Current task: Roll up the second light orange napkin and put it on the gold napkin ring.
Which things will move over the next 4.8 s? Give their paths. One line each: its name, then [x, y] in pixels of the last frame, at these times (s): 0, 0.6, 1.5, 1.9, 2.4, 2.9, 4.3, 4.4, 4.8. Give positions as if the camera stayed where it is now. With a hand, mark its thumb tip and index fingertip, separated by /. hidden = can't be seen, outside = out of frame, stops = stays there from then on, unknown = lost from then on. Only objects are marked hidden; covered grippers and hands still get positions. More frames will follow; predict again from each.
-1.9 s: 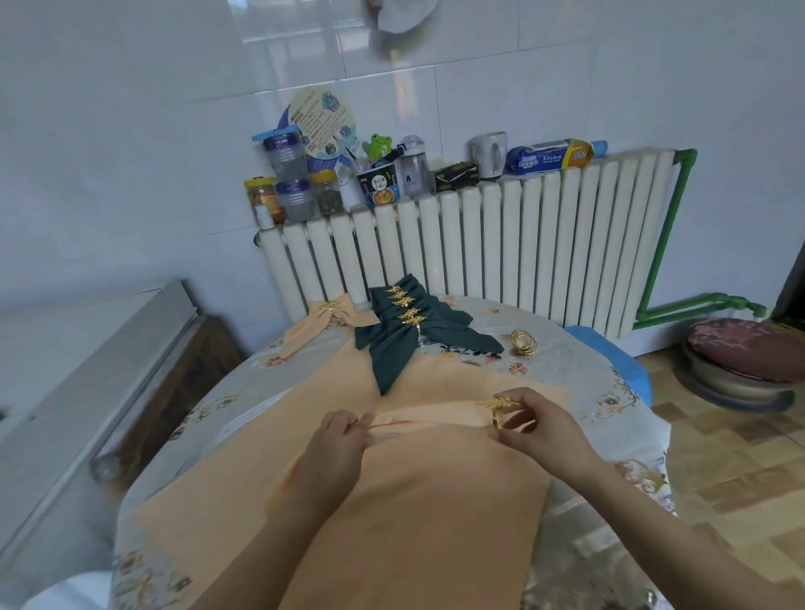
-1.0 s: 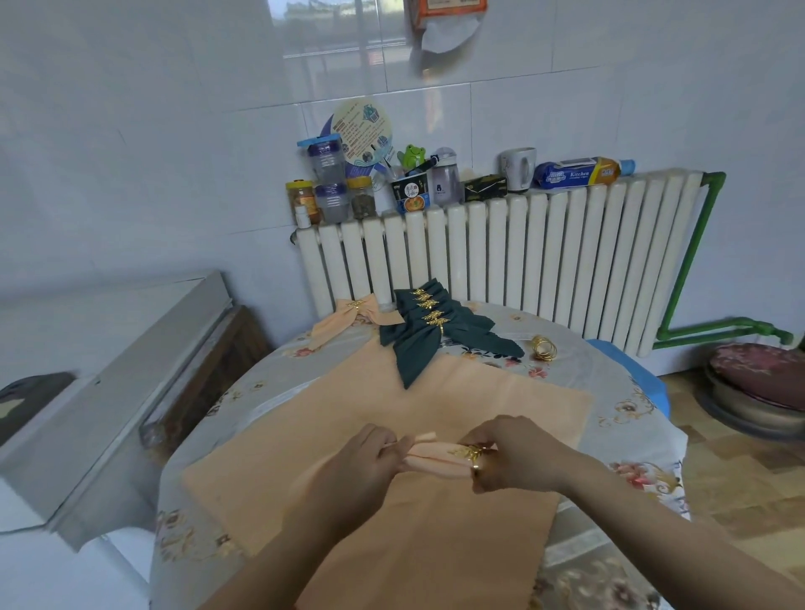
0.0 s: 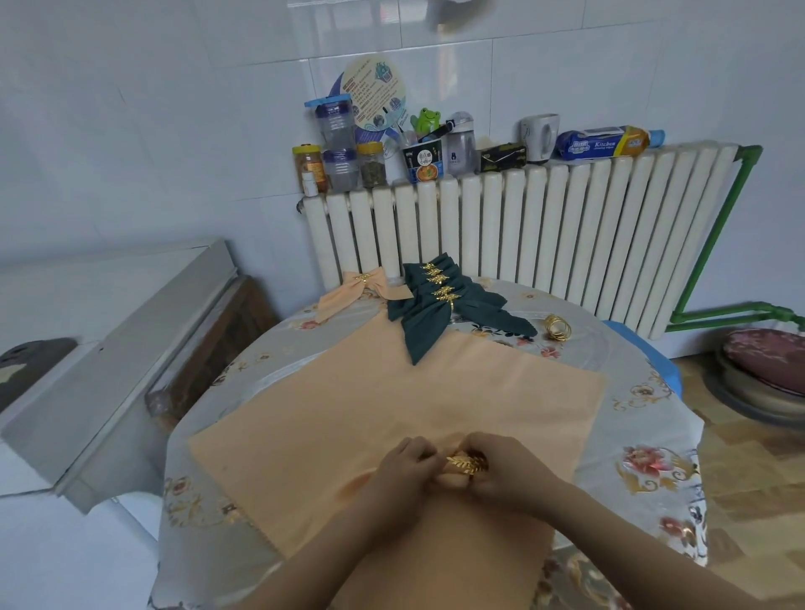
gold leaf napkin ring: [464, 464] [458, 470] [454, 470] [435, 473] [434, 477] [435, 476] [430, 476] [427, 476] [419, 471]
left hand: [426, 480]/[450, 454] [453, 490]/[457, 466] [457, 495]/[458, 457] [429, 496]/[434, 464] [447, 493]/[434, 464] [420, 484]/[414, 485] [440, 493]/[444, 462] [436, 492]/[441, 458] [409, 482]/[402, 452]
right hand: [463, 478]/[459, 451] [455, 503]/[454, 459] [459, 487]/[455, 457] [463, 485]/[451, 458] [454, 488]/[450, 462] [455, 488]/[449, 461] [454, 489]/[449, 462] [454, 488]/[449, 462] [439, 497]/[439, 455]

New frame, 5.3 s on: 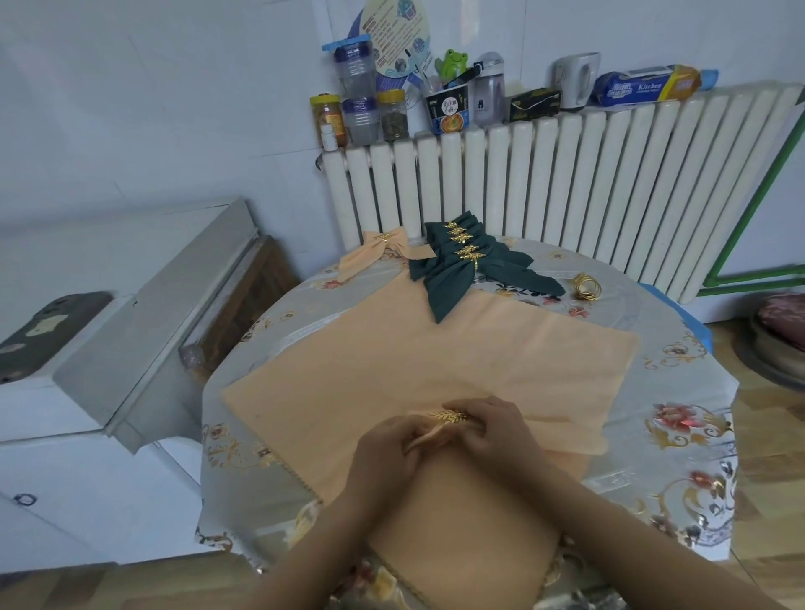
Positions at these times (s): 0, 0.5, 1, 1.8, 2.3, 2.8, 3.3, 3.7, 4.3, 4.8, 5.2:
light orange napkin: [440, 429] [442, 434] [458, 445] [465, 390] [463, 393] [460, 389] [453, 386] [421, 345] [383, 266] [380, 233] [388, 253]
gold leaf napkin ring: [449, 416] [448, 428] [458, 438] [447, 388] [467, 385] [470, 381] [455, 379] [416, 336] [380, 258] [378, 225] [386, 246]
left hand: [427, 443]/[434, 433] [426, 421]/[417, 416] [451, 454]/[449, 400] [468, 408]/[453, 388] [429, 370]/[444, 416] [470, 426]/[454, 389] [411, 358]/[425, 383] [368, 328]/[377, 339] [363, 266]/[358, 267] [359, 237]/[353, 227] [373, 251]/[364, 240]
right hand: [454, 425]/[439, 402] [449, 436]/[444, 406] [476, 424]/[481, 408] [489, 408]/[498, 385] [500, 372]/[480, 386] [500, 362]/[484, 390] [492, 358]/[482, 380] [467, 339]/[456, 345] [412, 255]/[409, 254] [397, 225]/[401, 222] [404, 245]/[408, 249]

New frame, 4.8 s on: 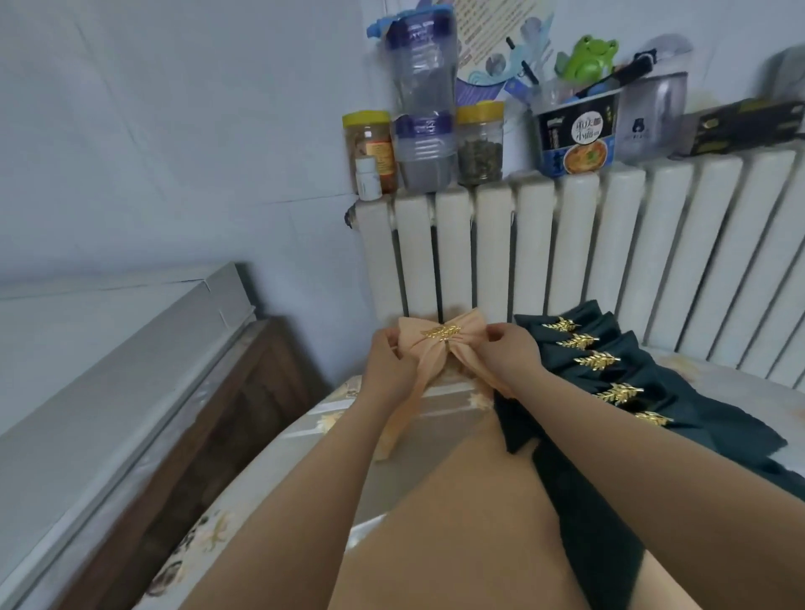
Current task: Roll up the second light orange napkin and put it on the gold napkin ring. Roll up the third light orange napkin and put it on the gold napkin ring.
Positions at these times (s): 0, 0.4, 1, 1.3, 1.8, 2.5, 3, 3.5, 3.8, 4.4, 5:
light orange napkin: [443, 341] [451, 366] [446, 368] stops
gold leaf napkin ring: [443, 333] [450, 358] stops
light orange napkin: [459, 553] [459, 553] [459, 553] [459, 553] [459, 553] hidden hidden hidden hidden outside outside
left hand: [408, 356]/[400, 334] [429, 370]/[414, 347] [442, 419]/[440, 367] [528, 551]/[514, 476] outside unknown
right hand: [477, 336]/[481, 327] [481, 360]/[486, 365] [496, 421]/[491, 382] [542, 547]/[535, 469] outside unknown

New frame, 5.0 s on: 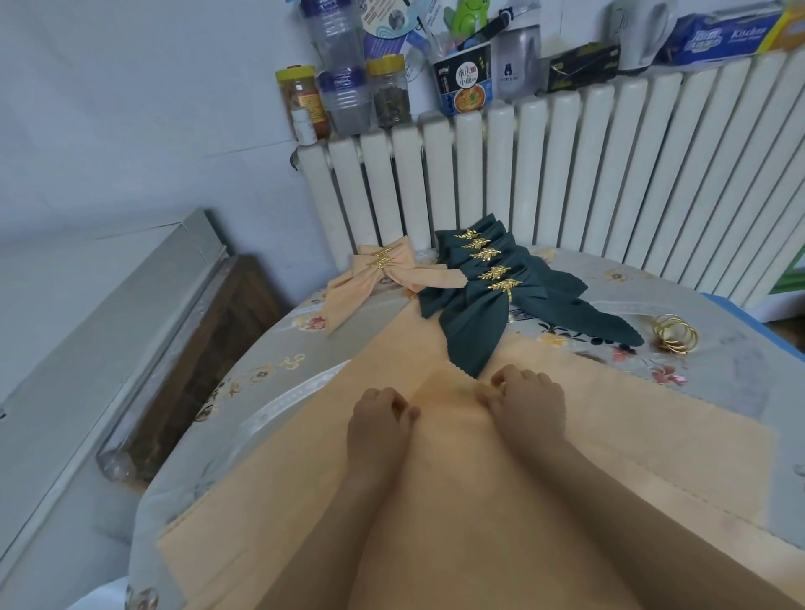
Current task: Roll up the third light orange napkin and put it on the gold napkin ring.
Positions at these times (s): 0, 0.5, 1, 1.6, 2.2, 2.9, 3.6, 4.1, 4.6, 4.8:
light orange napkin: [459, 516] [457, 510] [461, 501] [465, 511] [469, 512] [475, 518] [476, 522] [474, 518] [474, 505] [476, 511]
left hand: [412, 404]/[406, 408] [425, 399]/[426, 396] [433, 370]/[426, 387] [428, 393]/[441, 392] [460, 402]/[444, 395] [450, 432]/[443, 434] [425, 462]/[437, 463] [445, 481]/[440, 474] [437, 482]/[441, 473] [432, 528]/[446, 508]
right hand: [484, 377]/[495, 375] [471, 389]/[480, 390] [471, 360]/[471, 370] [475, 389]/[456, 386] [451, 401]/[465, 386] [471, 433]/[482, 436] [505, 457]/[503, 456] [488, 477]/[491, 457] [516, 488]/[513, 485] [523, 523]/[519, 521]

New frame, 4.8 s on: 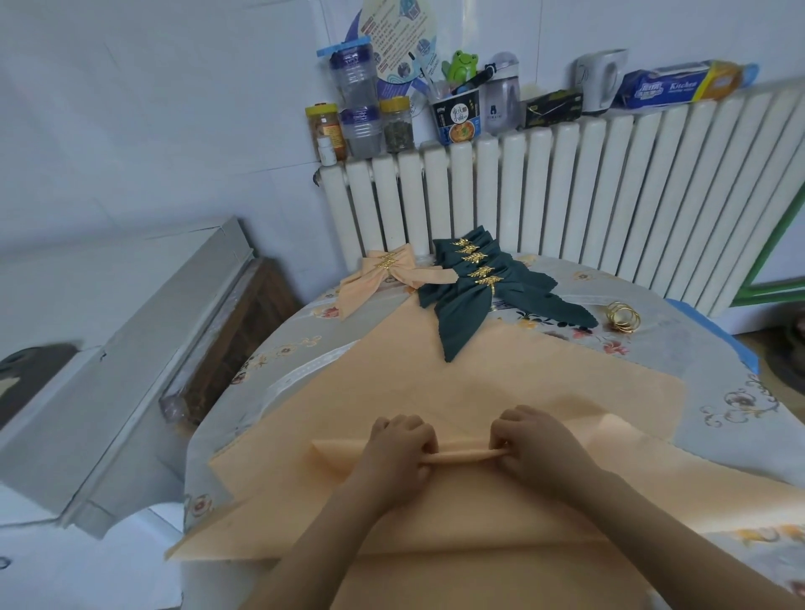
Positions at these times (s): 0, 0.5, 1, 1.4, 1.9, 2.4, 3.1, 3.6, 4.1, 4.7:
light orange napkin: [465, 482] [465, 489] [472, 515] [471, 521] [467, 536] [406, 534] [522, 530] [523, 538] [508, 581] [478, 543]
left hand: [425, 450]/[436, 439] [433, 455]/[432, 433] [456, 499]/[433, 498] [455, 513]/[449, 456] [456, 559]/[446, 479] [392, 532]/[378, 499] [401, 541]/[391, 536] [402, 603]/[412, 551] [443, 586]/[432, 503] [440, 557]/[431, 523]
right hand: [494, 446]/[492, 446] [485, 442]/[486, 425] [483, 488]/[498, 479] [495, 519]/[482, 489] [485, 515]/[479, 518] [413, 538]/[405, 510] [409, 531]/[397, 503] [415, 576]/[436, 578] [456, 557]/[461, 544] [494, 519]/[496, 480]

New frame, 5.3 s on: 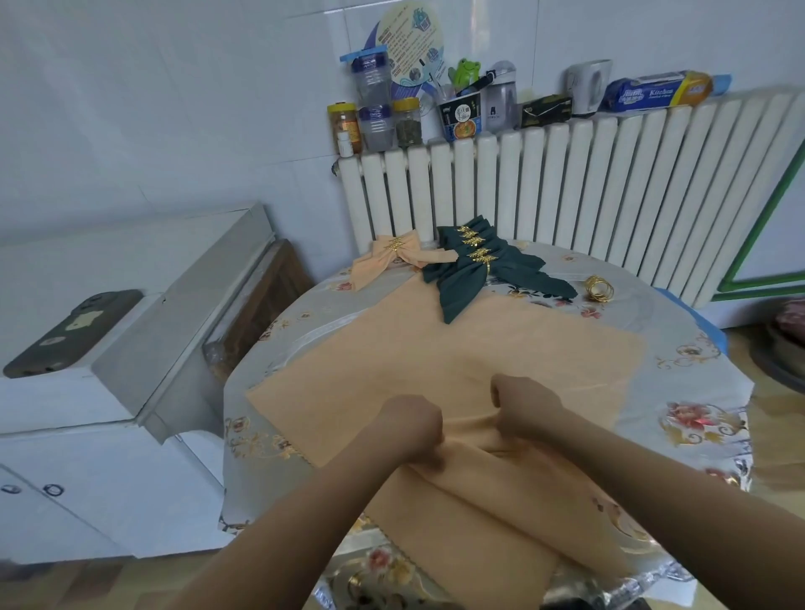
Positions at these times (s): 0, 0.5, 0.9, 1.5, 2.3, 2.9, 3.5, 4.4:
light orange napkin: [470, 443] [471, 441] [468, 443] [447, 457] [457, 454] [466, 441] [464, 431] [457, 429]
left hand: [444, 453]/[426, 437] [452, 455]/[427, 437] [454, 454]/[430, 445] [444, 436]/[426, 446] [442, 461]/[440, 449] [445, 465]/[455, 444] [460, 441]/[456, 412] [450, 424]/[456, 402]
right hand: [503, 409]/[497, 399] [498, 397]/[499, 394] [482, 409]/[487, 406] [460, 448]/[443, 437] [467, 438]/[459, 423] [484, 447]/[466, 437] [474, 431]/[465, 431] [470, 438]/[452, 426]

